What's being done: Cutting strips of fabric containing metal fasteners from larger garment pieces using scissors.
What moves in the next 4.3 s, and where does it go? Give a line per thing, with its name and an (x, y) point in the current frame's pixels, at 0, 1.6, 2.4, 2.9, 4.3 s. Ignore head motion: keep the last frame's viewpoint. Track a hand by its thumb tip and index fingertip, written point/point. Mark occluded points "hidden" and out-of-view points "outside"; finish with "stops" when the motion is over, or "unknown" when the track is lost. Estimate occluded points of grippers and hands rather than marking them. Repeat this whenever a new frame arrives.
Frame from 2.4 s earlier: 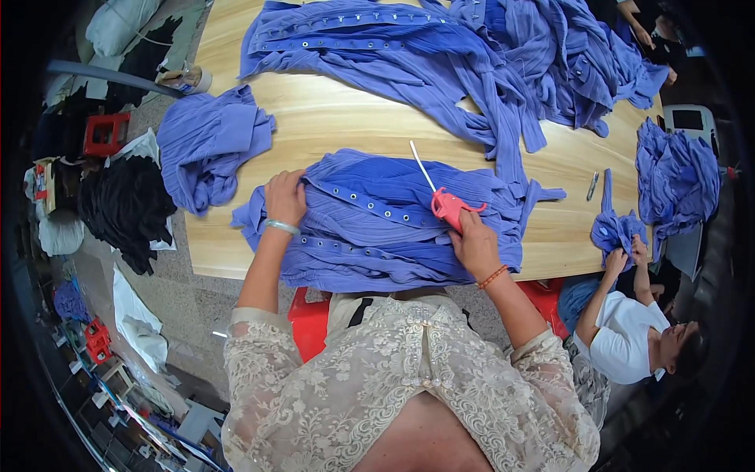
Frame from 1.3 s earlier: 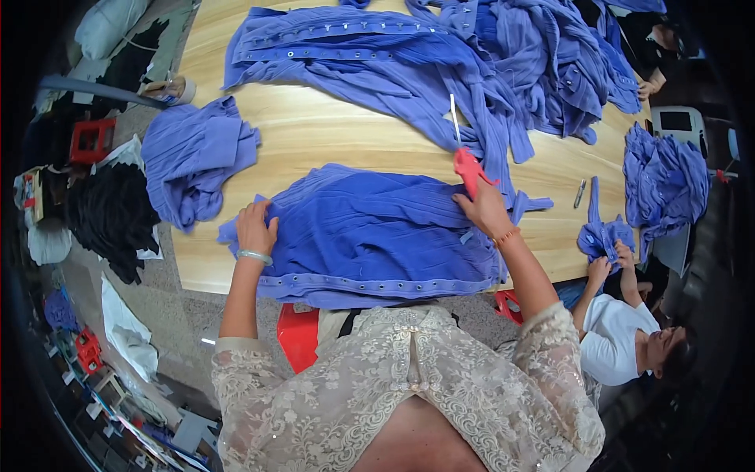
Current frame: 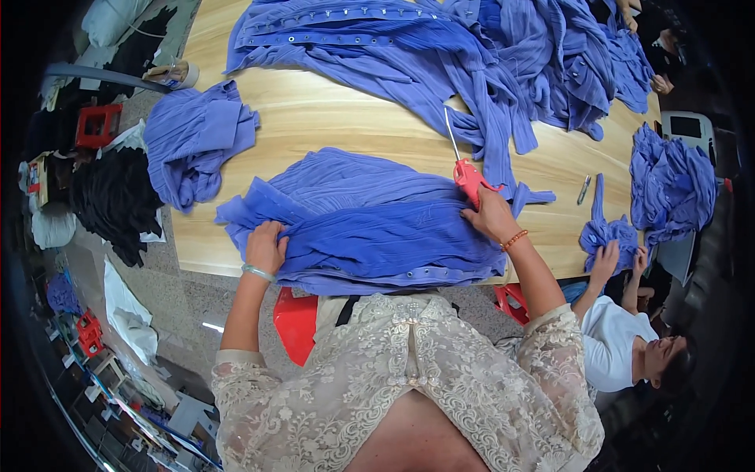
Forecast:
red-handled scissors: (465, 172) (554, 176) (420, 233) (324, 230) (348, 229)
blue ribbed garment with metal fasteners: (372, 224) (381, 213) (356, 221) (360, 217) (361, 216)
left hand: (283, 239)/(280, 228) (233, 205)/(235, 193) (305, 236)/(287, 210) (310, 236)/(290, 211) (345, 237)/(318, 211)
right hand: (466, 212)/(474, 198) (528, 199)/(533, 199) (444, 246)/(434, 231) (347, 240)/(350, 228) (366, 245)/(372, 230)

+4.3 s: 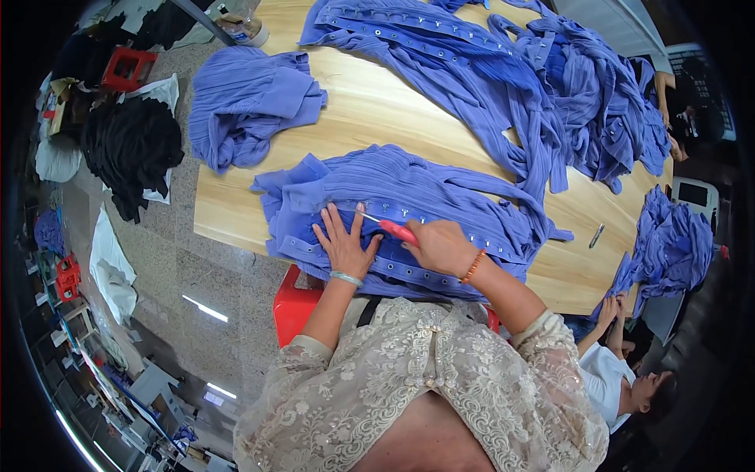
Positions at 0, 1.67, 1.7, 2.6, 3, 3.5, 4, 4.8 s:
red-handled scissors: (393, 228) (439, 247) (448, 249) (442, 247) (492, 271) (506, 284) (453, 259) (514, 299)
blue ribbed garment with metal fasteners: (401, 218) (412, 223) (414, 222) (410, 224) (418, 225) (419, 227) (416, 226) (428, 228)
left hand: (379, 236)/(360, 204) (408, 249)/(392, 215) (410, 251)/(395, 216) (430, 266)/(422, 229) (444, 277)/(445, 243) (456, 285)/(464, 251) (450, 287)/(461, 250) (474, 293)/(488, 266)
right hand: (408, 246)/(415, 233) (452, 266)/(458, 254) (459, 268)/(465, 256) (458, 269)/(465, 259) (500, 286)/(504, 277) (515, 301)/(519, 292) (470, 280)/(473, 268) (520, 316)/(525, 309)

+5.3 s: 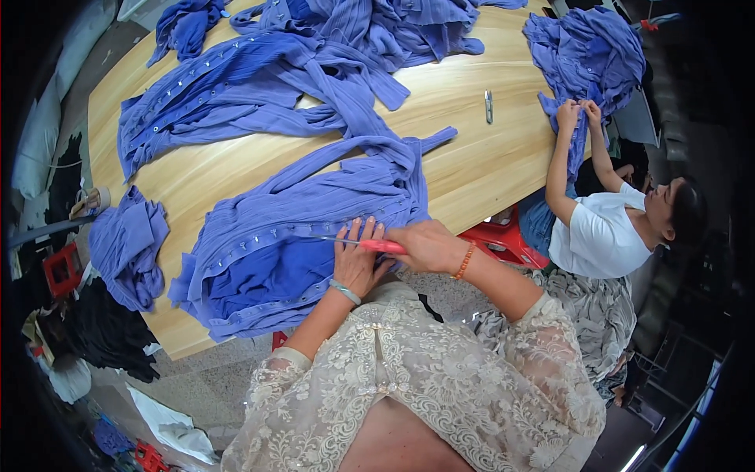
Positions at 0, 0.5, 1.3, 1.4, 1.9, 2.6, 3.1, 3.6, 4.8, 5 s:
red-handled scissors: (372, 244) (458, 234) (453, 222) (457, 221) (398, 220) (342, 305) (347, 184) (357, 73) (357, 160) (350, 167)
blue ribbed garment with metal fasteners: (301, 234) (302, 236) (295, 243) (297, 242) (309, 236) (299, 234) (261, 236) (219, 76) (236, 83) (236, 83)
blue ribbed garment with metal fasteners: hidden hidden hidden hidden hidden hidden (208, 333) (208, 333) (244, 268) (243, 271)
left hand: (391, 261)/(383, 225) (415, 249)/(412, 218) (421, 250)/(417, 219) (404, 258)/(400, 229) (232, 328)/(224, 318) (189, 314)/(181, 309) (79, 375)/(70, 376) (72, 175)/(65, 169) (201, 266)/(202, 259) (201, 266)/(204, 256)
right hand: (397, 255)/(396, 241) (471, 249)/(475, 239) (462, 239)/(461, 224) (465, 238)/(466, 226) (416, 231)/(414, 220) (362, 309)/(347, 296) (361, 221)/(351, 198) (360, 87)/(370, 80) (376, 180)/(380, 172) (371, 188)/(373, 175)

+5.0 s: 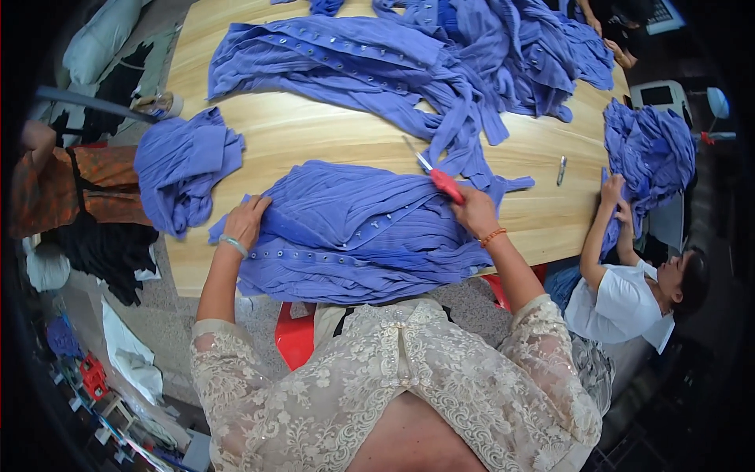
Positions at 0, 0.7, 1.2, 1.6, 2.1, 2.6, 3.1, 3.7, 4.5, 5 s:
red-handled scissors: (439, 178) (483, 155) (468, 239) (401, 246) (322, 241) (314, 242) (373, 244) (356, 243) (417, 254) (391, 245)
blue ribbed garment with metal fasteners: (356, 231) (355, 224) (332, 233) (317, 245) (299, 241) (300, 239) (307, 239) (306, 241) (327, 238) (325, 237)
left hand: (257, 213)/(265, 205) (258, 214)/(263, 211) (252, 253)/(250, 234) (284, 252)/(267, 231) (291, 251)/(277, 229) (291, 251)/(276, 230) (336, 262)/(314, 236) (341, 257)/(317, 233) (376, 267)/(359, 238) (374, 263)/(356, 234)
right hand: (451, 204)/(455, 193) (486, 183)/(489, 175) (488, 250)/(491, 241) (417, 253)/(414, 237) (342, 250)/(339, 236) (332, 253)/(328, 237) (394, 257)/(381, 240) (371, 254)/(369, 240) (437, 266)/(428, 251) (408, 259)/(408, 246)

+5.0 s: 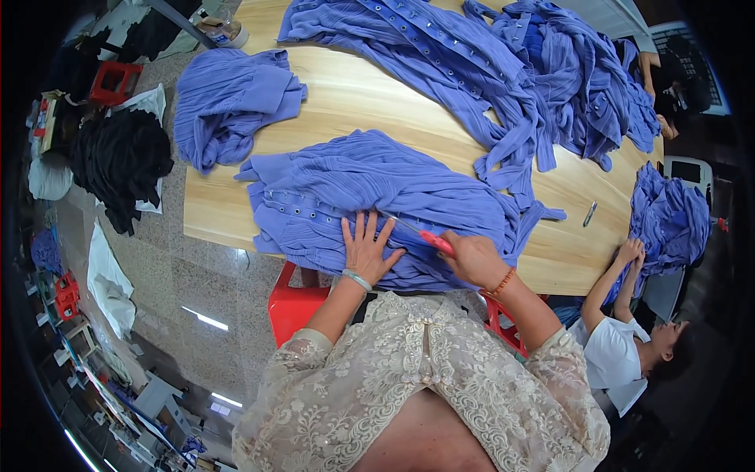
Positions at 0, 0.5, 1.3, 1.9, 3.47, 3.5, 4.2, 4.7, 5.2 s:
red-handled scissors: (428, 237) (450, 242) (476, 261) (457, 260) (510, 297) (508, 295) (492, 277) (470, 254) (465, 251)
blue ribbed garment with metal fasteners: (383, 210) (387, 208) (388, 209) (402, 215) (392, 213) (392, 213) (390, 213) (383, 209) (384, 209)
left hand: (401, 251)/(393, 218) (395, 235)/(388, 207) (418, 249)/(423, 223) (429, 257)/(435, 229) (456, 277)/(472, 255) (458, 278)/(474, 256) (357, 239)/(371, 215) (276, 224)/(273, 216) (278, 197)/(267, 193)
right hand: (441, 255)/(445, 243) (460, 257)/(460, 244) (484, 278)/(488, 267) (468, 276)/(470, 263) (511, 316)/(518, 309) (509, 315)/(516, 306) (499, 286)/(496, 273) (478, 266)/(473, 254) (471, 263)/(466, 250)

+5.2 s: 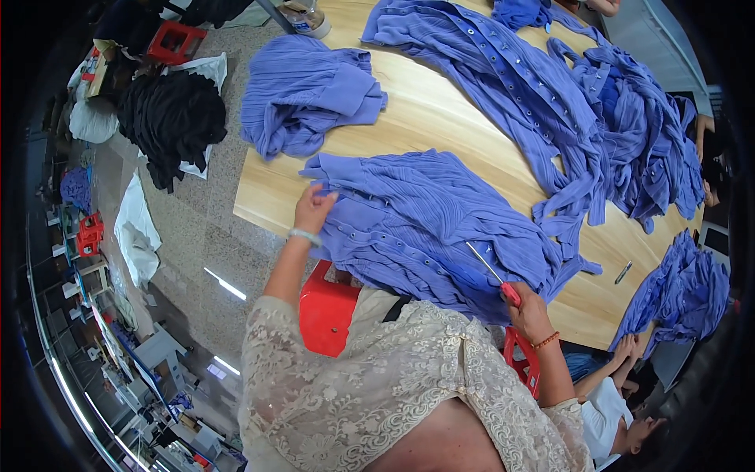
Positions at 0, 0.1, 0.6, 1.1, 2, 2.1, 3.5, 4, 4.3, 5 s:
red-handled scissors: (505, 288) (507, 287) (487, 291) (466, 281) (457, 239) (463, 242) (534, 278) (501, 278) (534, 227) (539, 274)
blue ribbed garment with metal fasteners: (439, 231) (440, 232) (455, 210) (450, 205) (544, 200) (511, 166) (519, 93) stops
blue ribbed garment with metal fasteners: hidden hidden hidden hidden (457, 317) (457, 317) (463, 251) (457, 264) (475, 250) (485, 246)
left hand: (337, 197)/(326, 190) (349, 180)/(337, 178) (352, 114)/(353, 111) (346, 133)/(339, 135) (590, 227)/(579, 196) (622, 287)/(607, 235) (356, 216)/(354, 197) (335, 233)/(340, 220) (350, 174)/(356, 163) (342, 207)/(347, 192)
right hand: (507, 301)/(506, 288) (509, 301)/(507, 287) (497, 304)/(491, 285) (481, 296)/(478, 278) (462, 247)/(467, 225) (488, 244)/(493, 232) (522, 291)/(530, 292) (507, 300)/(516, 285) (533, 257)/(543, 244) (529, 293)/(537, 286)

